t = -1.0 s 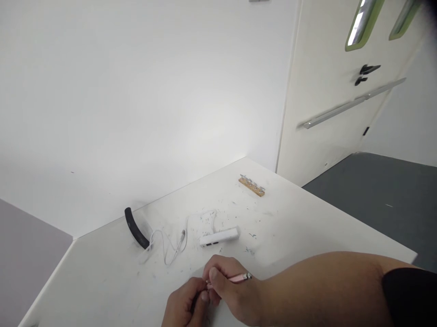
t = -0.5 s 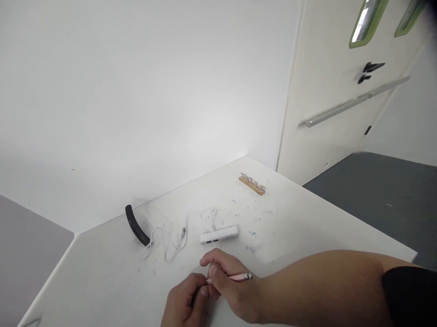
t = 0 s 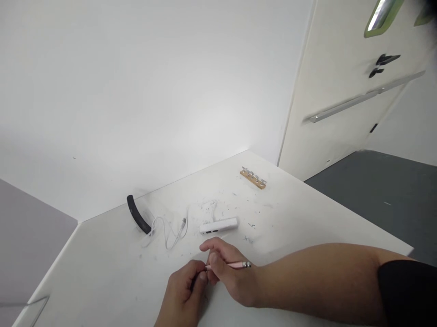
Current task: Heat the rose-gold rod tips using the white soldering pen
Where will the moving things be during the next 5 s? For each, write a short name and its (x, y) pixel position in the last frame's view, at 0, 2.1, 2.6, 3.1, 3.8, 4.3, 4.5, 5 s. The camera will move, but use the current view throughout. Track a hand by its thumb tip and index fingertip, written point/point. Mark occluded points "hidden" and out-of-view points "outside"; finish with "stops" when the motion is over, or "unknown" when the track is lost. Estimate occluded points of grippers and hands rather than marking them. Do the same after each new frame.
rose-gold rod: (230, 266) hidden hidden hidden outside outside outside outside
wooden nail tip stand: hidden hidden outside outside (193, 279) (201, 267) stops
nail tip on small metal holder: hidden hidden hidden hidden (170, 292) (179, 277) stops

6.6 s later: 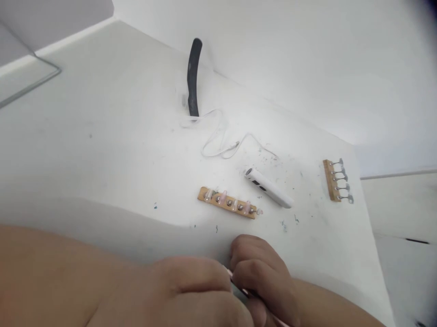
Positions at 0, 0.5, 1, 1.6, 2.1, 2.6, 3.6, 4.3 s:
rose-gold rod: (256, 302) (255, 308) (258, 311) (275, 322) (270, 312) (251, 295) (262, 288) (218, 302)
nail tip on small metal holder: (208, 194) (208, 194) (208, 194) (208, 194) (208, 197) (207, 196) (198, 167) (217, 227)
right hand: outside/(238, 298) (245, 318)/(237, 303) (246, 311)/(230, 298) (250, 311)/(238, 298) (238, 290)/(236, 291) (224, 268)/(215, 245) (229, 273)/(223, 266) outside/(215, 325)

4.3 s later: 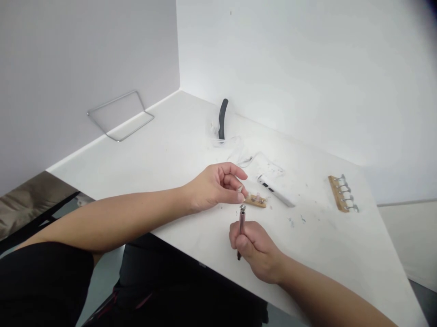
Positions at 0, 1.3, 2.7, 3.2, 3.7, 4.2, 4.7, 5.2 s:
rose-gold rod: (241, 231) (253, 231) (246, 236) (254, 225) (251, 216) (253, 210) (242, 231) (215, 162)
nail tip on small metal holder: (241, 190) (235, 182) (246, 192) (263, 190) (266, 189) (263, 196) (257, 220) (228, 144)
left hand: (244, 200)/(245, 180) (239, 192)/(238, 175) (245, 204)/(248, 185) (241, 197)/(237, 205) (249, 227)/(241, 225) (252, 220)/(244, 226) (243, 236)/(240, 238) (221, 163)/(221, 161)
right hand: (238, 237)/(238, 251) (238, 233)/(235, 236) (240, 229)/(236, 218) (251, 219)/(253, 205) (253, 223)/(254, 202) (249, 232)/(252, 211) (299, 204)/(308, 190) (276, 191)/(276, 179)

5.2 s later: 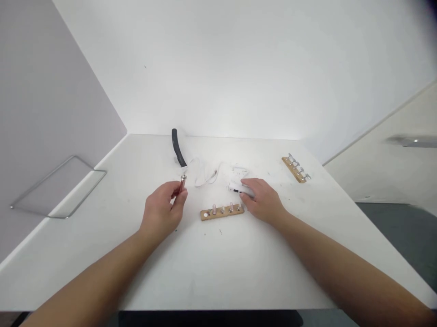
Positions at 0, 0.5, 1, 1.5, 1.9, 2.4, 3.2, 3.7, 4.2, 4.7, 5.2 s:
rose-gold rod: (178, 194) (195, 181) (198, 181) (202, 179) (203, 181) stops
nail tip on small metal holder: (186, 172) (209, 175) (212, 178) (214, 176) (219, 181) (222, 183) stops
left hand: (184, 193)/(184, 190) (193, 183)/(194, 184) (194, 184)/(196, 185) (195, 183)/(199, 183) (195, 186)/(202, 183) (196, 186)/(204, 183) (194, 186)/(205, 180) (195, 185)/(205, 180) (193, 186)/(205, 180) stops

